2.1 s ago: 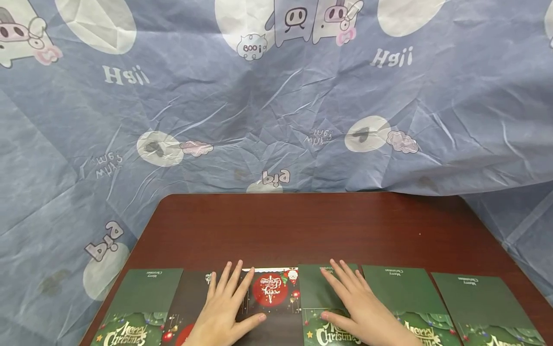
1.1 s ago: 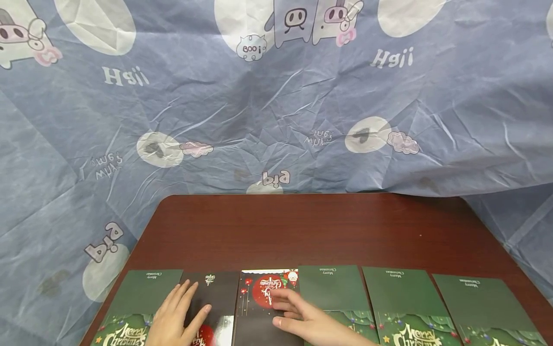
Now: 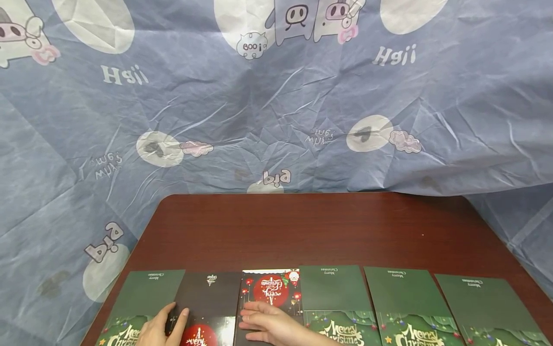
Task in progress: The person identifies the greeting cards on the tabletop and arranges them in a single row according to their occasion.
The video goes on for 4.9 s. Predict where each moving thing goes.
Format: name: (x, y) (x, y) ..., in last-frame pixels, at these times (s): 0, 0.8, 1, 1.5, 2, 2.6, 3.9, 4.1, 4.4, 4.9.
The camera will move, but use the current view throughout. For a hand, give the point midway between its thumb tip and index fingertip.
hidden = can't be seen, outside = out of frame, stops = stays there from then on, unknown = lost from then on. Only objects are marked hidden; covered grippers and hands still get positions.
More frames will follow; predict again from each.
dark Christmas card with red circle: (206, 316) (213, 308) (218, 302) (238, 285) (263, 270) (287, 250) (320, 229) (321, 228) (323, 224) (324, 221)
left hand: (186, 308) (187, 306) (193, 300) (218, 279) (245, 264) (270, 245) (303, 222) (306, 219) (310, 214) (303, 216)
right hand: (251, 313) (252, 303) (258, 296) (277, 274) (302, 260) (327, 242) (358, 222) (358, 222) stops

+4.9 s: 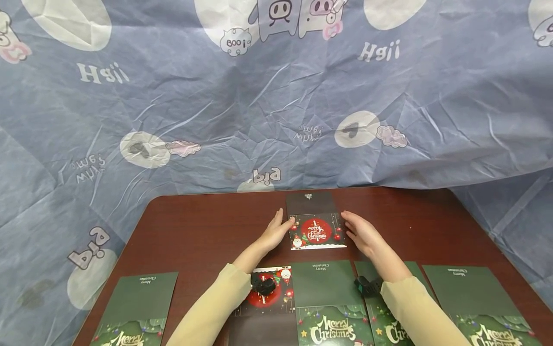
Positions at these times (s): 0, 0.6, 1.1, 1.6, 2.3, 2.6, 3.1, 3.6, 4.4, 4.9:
dark Christmas card with red circle: (264, 312) (264, 312) (264, 312) (264, 312) (264, 310) (263, 310) (261, 312) (256, 308) (258, 303) (259, 288)
left hand: (293, 213) (255, 241) (248, 262) (241, 283) (238, 284) (234, 285) (237, 289) (227, 287) (229, 281) (233, 279)
right hand: (351, 214) (337, 242) (318, 263) (300, 288) (297, 293) (297, 292) (297, 292) (299, 289) (298, 288) (297, 268)

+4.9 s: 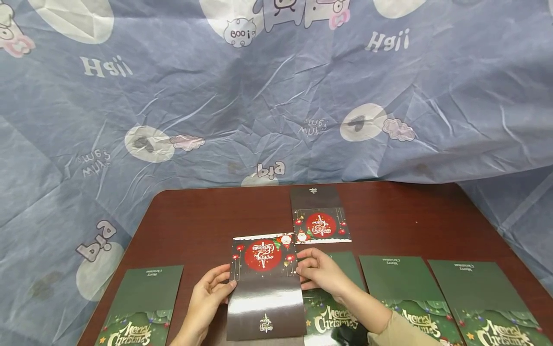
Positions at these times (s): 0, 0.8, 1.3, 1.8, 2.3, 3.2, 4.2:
dark Christmas card with red circle: (264, 283) (261, 242) (262, 227) (263, 220) stops
left hand: (238, 273) (243, 233) (246, 217) (248, 211) (251, 212) (228, 234) (119, 290)
right hand: (302, 263) (292, 230) (290, 218) (288, 212) (286, 212) (262, 234) (206, 302)

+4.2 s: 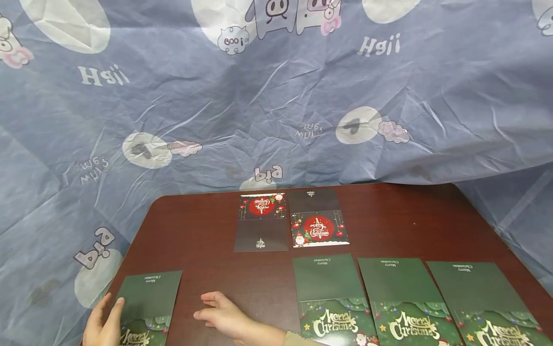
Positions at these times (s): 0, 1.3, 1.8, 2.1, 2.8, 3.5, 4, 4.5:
green Merry Christmas card: (143, 314) (155, 310) (155, 308) (155, 299) (163, 265) (164, 247) (165, 236) (166, 232)
left hand: (117, 296) (119, 309) (121, 308) (125, 302) (139, 260) (141, 243) (154, 232) (155, 228)
right hand: (204, 307) (194, 310) (195, 309) (193, 303) (196, 265) (191, 247) (192, 236) (192, 231)

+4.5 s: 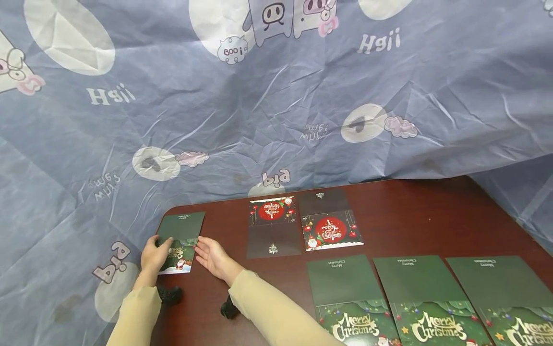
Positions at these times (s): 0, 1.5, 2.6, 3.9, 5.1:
green Merry Christmas card: (349, 303) (349, 303) (346, 303) (298, 276) (239, 246)
left hand: (168, 238) (237, 250) (312, 301) (270, 272) (214, 247)
right hand: (204, 240) (259, 264) (367, 285) (342, 284) (275, 247)

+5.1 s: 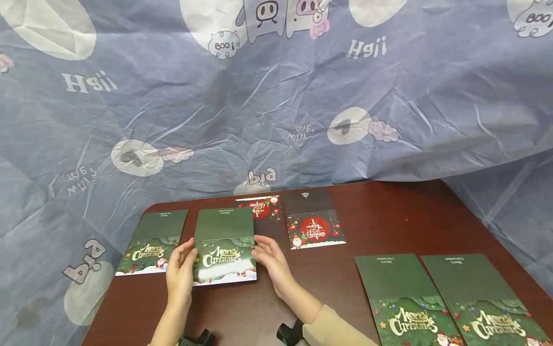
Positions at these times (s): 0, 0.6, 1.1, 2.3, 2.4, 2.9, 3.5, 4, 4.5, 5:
green Merry Christmas card: (225, 244) (209, 246) (203, 237) (207, 235) stops
left hand: (199, 245) (187, 244) (174, 241) (190, 242) (194, 244) (222, 252) (269, 268) (301, 279) (333, 287) (358, 297)
right hand: (261, 245) (240, 241) (233, 236) (257, 241) (263, 242) (291, 250) (337, 261) (382, 262) (410, 265) (441, 275)

